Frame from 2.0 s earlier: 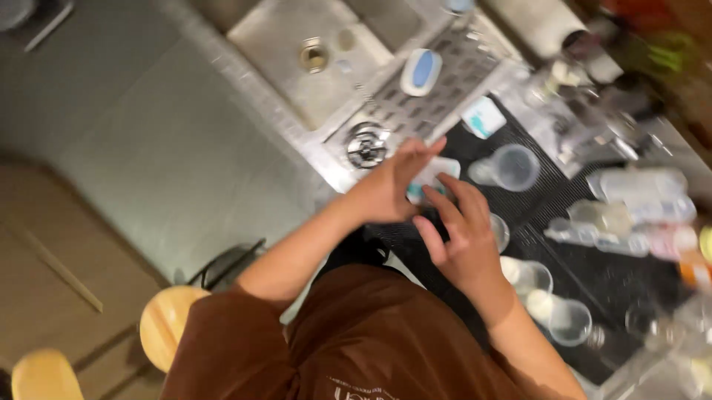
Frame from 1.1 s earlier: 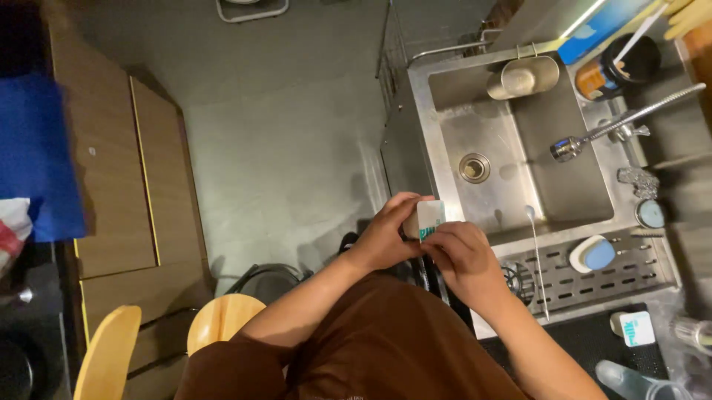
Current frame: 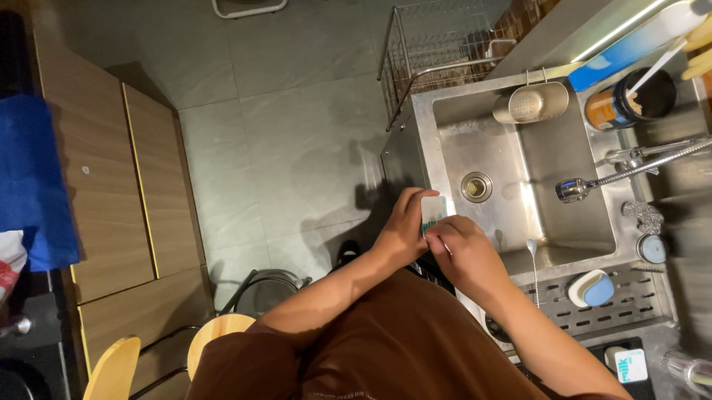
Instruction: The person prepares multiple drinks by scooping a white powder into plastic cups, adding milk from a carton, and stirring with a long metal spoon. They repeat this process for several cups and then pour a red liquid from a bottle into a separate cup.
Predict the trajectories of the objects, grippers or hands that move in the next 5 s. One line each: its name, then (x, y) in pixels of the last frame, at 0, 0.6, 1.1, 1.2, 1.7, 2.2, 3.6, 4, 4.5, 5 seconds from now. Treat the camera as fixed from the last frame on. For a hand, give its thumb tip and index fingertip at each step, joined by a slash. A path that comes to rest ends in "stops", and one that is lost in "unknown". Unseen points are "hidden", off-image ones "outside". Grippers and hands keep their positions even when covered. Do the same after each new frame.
small white milk pudding tub: (433, 214) (441, 206) (444, 200) (453, 197) (491, 182) (574, 380) hidden outside stops
foil tub lid: (434, 212) (443, 203) (488, 181) (493, 176) (514, 175) (587, 377) hidden hidden hidden hidden
left hand: (447, 235)/(434, 194) (441, 228)/(443, 187) (461, 229)/(454, 179) (469, 226)/(463, 177) (508, 215)/(506, 151) outside/(639, 355) outside outside outside outside
right hand: (425, 236)/(426, 234) (440, 224)/(444, 219) (514, 180)/(515, 192) (516, 170)/(512, 175) (521, 185)/(524, 185) (538, 378)/(579, 379) unknown

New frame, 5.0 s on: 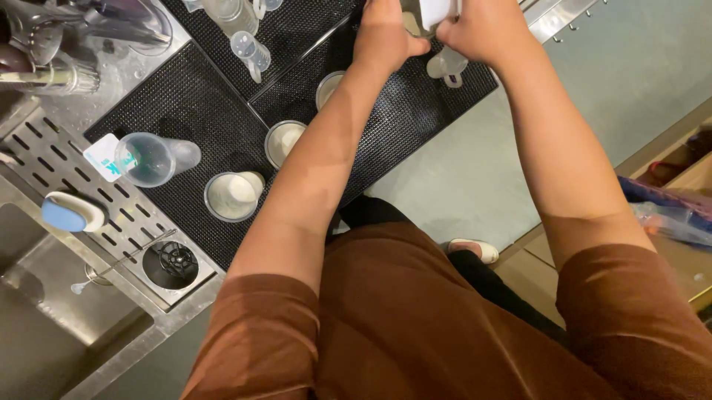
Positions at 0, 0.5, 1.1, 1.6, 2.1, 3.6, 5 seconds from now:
small white milk pudding tub: (437, 11) (393, 85) outside outside hidden hidden hidden
small clear measuring cup: (447, 64) (447, 64) (447, 64) (447, 64) (447, 64) (447, 64) (479, 58)
left hand: (427, 46)/outside (184, 245)/(115, 213) outside outside (68, 305)/(68, 290) (162, 340)/(173, 348) (490, 68)/(462, 59)
right hand: (452, 24)/(461, 8) (390, 130)/(396, 22) outside outside (35, 285)/(29, 260) (317, 260)/(333, 264) outside

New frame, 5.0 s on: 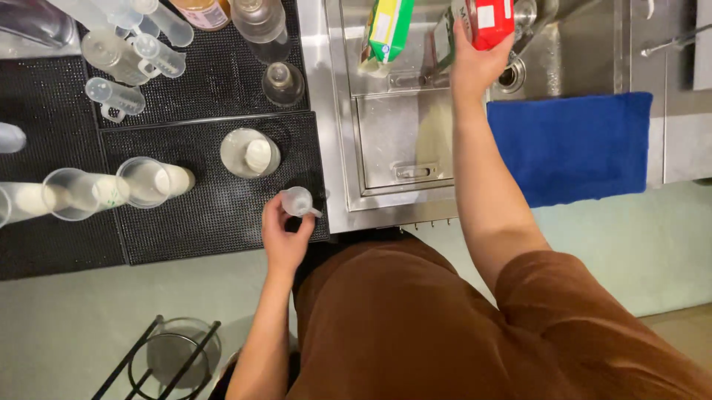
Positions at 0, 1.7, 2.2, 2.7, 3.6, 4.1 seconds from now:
small clear measuring cup: (297, 202) (440, 213) (448, 224) (457, 213) (368, 217) (283, 244)
red milk carton: (476, 27) (546, 257) (566, 240) (584, 226) (475, 40) (440, 55)
left hand: (310, 214)/(290, 194) (446, 178)/(410, 133) (452, 182)/(413, 140) (456, 178)/(421, 132) (379, 213)/(341, 191) (325, 232)/(279, 223)
right hand: (461, 18)/(498, 16) (533, 115)/(576, 75) unknown

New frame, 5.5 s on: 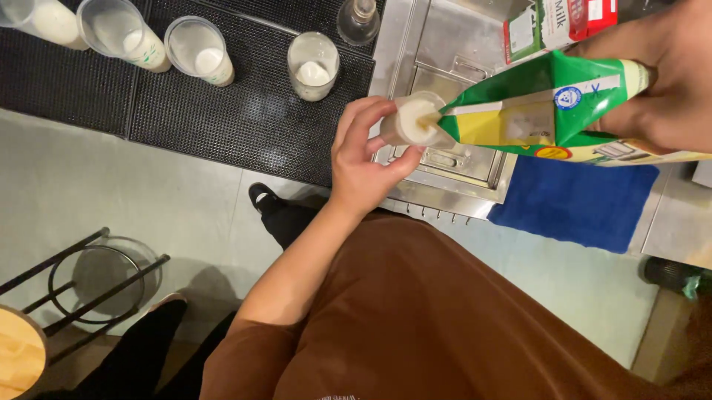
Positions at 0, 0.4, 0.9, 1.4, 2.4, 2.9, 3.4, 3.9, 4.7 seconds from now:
small clear measuring cup: (414, 120) (413, 117) (398, 108) (355, 101) (302, 60) (303, 44) (316, 59) stops
green and yellow carton: (545, 109) (558, 106) (537, 86) (493, 52) (485, 26) stops
clear plastic cup: hidden hidden hidden hidden hidden outside outside outside (169, 103)
clear plastic cup: outside outside outside outside outside outside outside outside (264, 152)
left hand: (418, 146)/(397, 111) (416, 143)/(392, 107) (407, 134)/(375, 97) (366, 127)/(331, 88) (305, 81)/(299, 40) (310, 52)/(278, 5) (60, 87)/(20, 58) outside (173, 152)/(171, 59)
right hand: (579, 126)/(566, 89) (578, 115)/(587, 118) (559, 100)/(556, 72) (505, 86)/(496, 51) (485, 67)/(505, 60) (417, 279)/(400, 302) unknown

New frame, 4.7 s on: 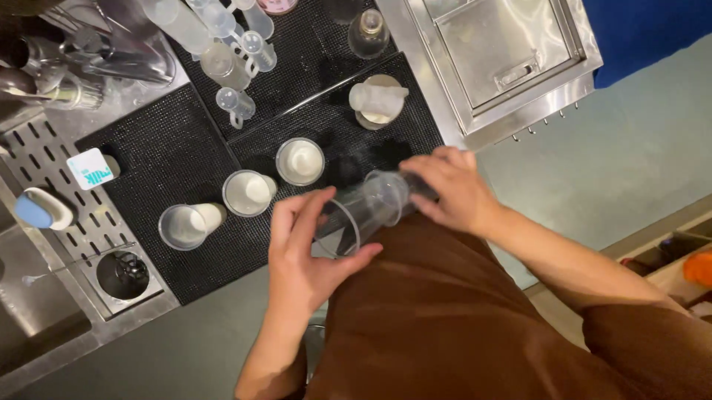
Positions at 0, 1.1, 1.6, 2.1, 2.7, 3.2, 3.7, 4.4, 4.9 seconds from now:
clear plastic cup: (352, 218) (424, 149) (449, 138) stops
clear plastic cup: (395, 193) (402, 62) stops
white syrup bottle: hidden hidden hidden outside (590, 82) (552, 79) (531, 95) (521, 103) (525, 92)
white bottle cap: hidden hidden hidden hidden outside (703, 53) (607, 83) (608, 87) (560, 111)
left hand: (376, 246)/(334, 191) (445, 170)/(411, 134) (444, 176)/(402, 177) (473, 152)/(449, 150) (613, 113)/(557, 78) (534, 124)/(577, 55) (542, 97)/(489, 134) (537, 139)/(516, 95) (516, 144)/(484, 118)

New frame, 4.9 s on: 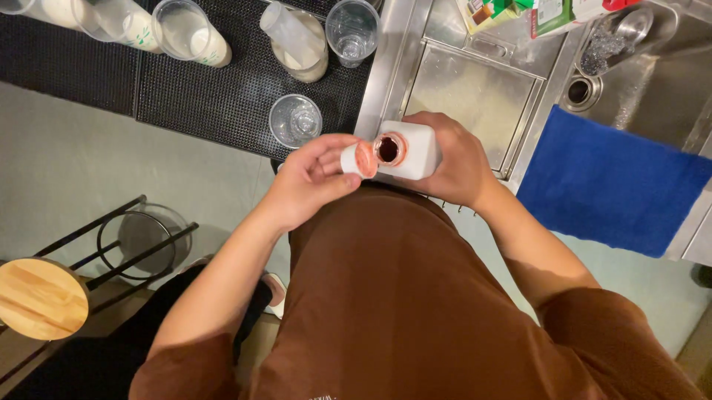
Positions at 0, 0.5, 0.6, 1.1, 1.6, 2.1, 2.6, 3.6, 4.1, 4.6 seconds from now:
clear plastic cup: (296, 120) (296, 120) (296, 120) (306, 116) (323, 156) (317, 162) (312, 161) (309, 158) (327, 164) (331, 162)
white syrup bottle: (409, 150) (433, 149) (435, 147) (455, 136) (527, 125) (535, 122) (538, 120) (531, 116) stops
white bottle cap: (359, 160) (250, 134) (243, 123) (227, 122) stops
left hand: (360, 182)/(359, 140) (263, 144)/(242, 132) (256, 134)/(234, 119) (334, 138)/(296, 114) (368, 170)/(352, 129) (368, 176)/(353, 138) (370, 175)/(353, 135) (352, 185)/(348, 142) (342, 195)/(363, 147) (351, 194)/(356, 149)
right hand: (391, 181)/(406, 121) (411, 178)/(439, 118) (412, 175)/(444, 117) (447, 161)/(452, 104) (533, 146)/(469, 105) (536, 141)/(470, 104) (536, 138)/(469, 108) (525, 121)/(477, 93) (531, 123)/(477, 93) (540, 123)/(473, 93)

